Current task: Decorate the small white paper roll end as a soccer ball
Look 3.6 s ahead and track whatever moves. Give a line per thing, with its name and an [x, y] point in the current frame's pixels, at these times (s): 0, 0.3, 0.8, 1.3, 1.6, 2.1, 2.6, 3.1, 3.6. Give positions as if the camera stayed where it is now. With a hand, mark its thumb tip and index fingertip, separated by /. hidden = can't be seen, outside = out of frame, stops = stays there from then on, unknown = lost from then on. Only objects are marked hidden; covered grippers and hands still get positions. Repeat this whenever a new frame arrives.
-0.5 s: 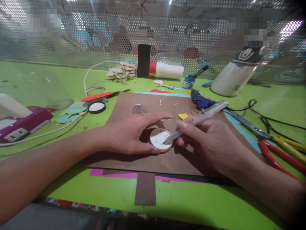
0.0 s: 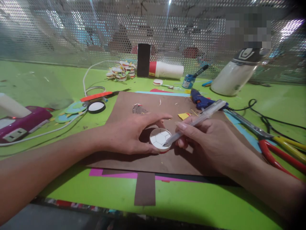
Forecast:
translucent white pen: [195, 123] [196, 122] [195, 123] [196, 122] [195, 124] [196, 122] [195, 124] [219, 107] [218, 119]
left hand: [160, 149]/[173, 119] [160, 149]/[174, 119] [159, 149]/[173, 119] [159, 150]/[174, 119] [158, 149]/[174, 119] [161, 149]/[173, 119] [160, 149]/[173, 120] [160, 149]/[174, 119] [159, 155]/[172, 122]
right hand: [173, 123]/[180, 143] [174, 122]/[179, 142] [172, 123]/[179, 144] [173, 122]/[180, 143] [172, 124]/[180, 146] [174, 122]/[180, 143] [172, 126]/[180, 147] [194, 103]/[189, 112] [184, 113]/[182, 112]

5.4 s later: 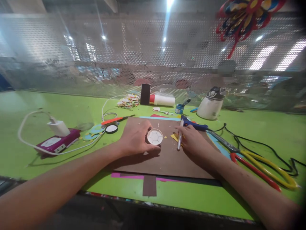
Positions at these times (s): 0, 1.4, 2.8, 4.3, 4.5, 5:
white paper roll end with soccer pattern: [155, 137] [156, 137] [162, 139] stops
translucent white pen: [180, 135] [163, 129] stops
left hand: [160, 147]/[151, 133] [159, 147]/[154, 134] [161, 147]/[163, 131] [162, 150]/[162, 134] stops
right hand: [182, 137]/[173, 130] [175, 140]/[177, 143] [167, 141]/[165, 143] [166, 140]/[167, 147] stops

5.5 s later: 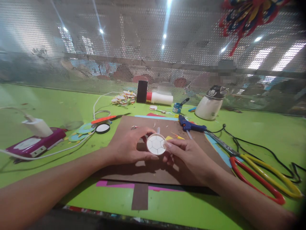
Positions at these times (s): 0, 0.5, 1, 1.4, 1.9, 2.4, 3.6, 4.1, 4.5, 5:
white paper roll end with soccer pattern: [156, 144] [156, 145] [156, 145] [156, 143] [153, 135] [145, 123] [151, 135] [132, 107] [136, 111] [149, 144]
translucent white pen: [158, 130] [158, 130] [158, 130] [158, 130] [158, 130] [158, 130] [158, 130] [158, 130] [155, 149] [181, 122]
left hand: [158, 159]/[156, 137] [158, 160]/[155, 139] [157, 158]/[156, 137] [157, 156]/[157, 137] [156, 145]/[152, 131] [147, 130]/[143, 118] [152, 145]/[151, 133] [137, 111]/[131, 111] [140, 114]/[136, 112] [148, 153]/[149, 139]
right hand: [161, 143]/[163, 157] [161, 143]/[162, 157] [162, 143]/[163, 157] [166, 135]/[165, 156] [178, 128]/[176, 125] [177, 132]/[172, 129] [179, 136]/[171, 131] [163, 141]/[160, 140] [161, 143]/[161, 146] [179, 123]/[174, 118]

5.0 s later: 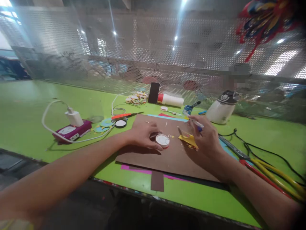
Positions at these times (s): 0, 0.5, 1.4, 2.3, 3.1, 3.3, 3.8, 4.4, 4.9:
translucent white pen: [195, 122] [194, 130] [183, 130] [173, 135] [184, 129] [190, 129] [189, 127] [186, 126] [193, 122]
clear plastic protractor: [153, 135] [149, 132] [149, 126] [155, 130] [164, 126] [169, 129] [168, 145] [167, 144] [157, 143]
left hand: [161, 148]/[161, 136] [150, 134]/[151, 133] [153, 126]/[156, 126] [160, 131]/[158, 124] [158, 119]/[155, 125] [164, 126]/[159, 131] [167, 150]/[179, 132] [163, 156]/[180, 135] [161, 153]/[166, 132]
right hand: [191, 123]/[187, 119] [183, 132]/[178, 126] [177, 135]/[173, 133] [163, 146]/[166, 137] [172, 133]/[175, 131] [175, 130]/[181, 128] [178, 131]/[181, 128] [173, 132]/[177, 130] [192, 116]/[186, 119]

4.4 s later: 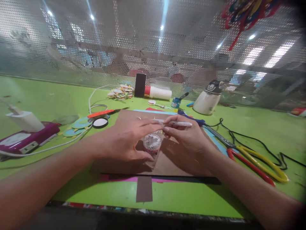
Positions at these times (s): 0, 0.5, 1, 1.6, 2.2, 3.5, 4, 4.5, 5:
translucent white pen: [174, 123] [183, 116] [199, 117] [192, 121] [184, 127] [178, 126] [181, 127] [177, 127] [175, 127]
clear plastic protractor: [153, 143] [143, 142] [145, 146] [146, 147] stops
left hand: [151, 158]/[168, 131] [148, 154]/[153, 128] [150, 158]/[150, 139] [152, 158]/[148, 143] [153, 158]/[151, 141] [153, 158]/[151, 145] stops
right hand: [160, 128]/[165, 125] [181, 108]/[175, 112] [181, 113]/[186, 118] [169, 121]/[173, 130] [161, 131]/[164, 139] [158, 125]/[164, 138] [161, 128]/[164, 137] [159, 129]/[160, 138] [158, 130]/[159, 139]

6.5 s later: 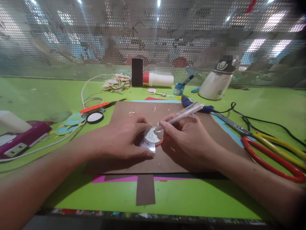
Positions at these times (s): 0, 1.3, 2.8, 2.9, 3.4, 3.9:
translucent white pen: [179, 117] [182, 120] [196, 112] [196, 111] [193, 114] [191, 114]
clear plastic protractor: [148, 141] [148, 141] [139, 131] [139, 133] [141, 135] [145, 136]
left hand: [154, 153]/[153, 137] [153, 153]/[150, 140] [148, 141]/[146, 118] [148, 144]/[146, 120] [149, 147]/[146, 126] [152, 148]/[151, 129]
right hand: [160, 122]/[162, 134] [159, 125]/[163, 140] [172, 115]/[172, 125] [172, 115]/[173, 124] [171, 117]/[171, 125] [170, 116]/[173, 128]

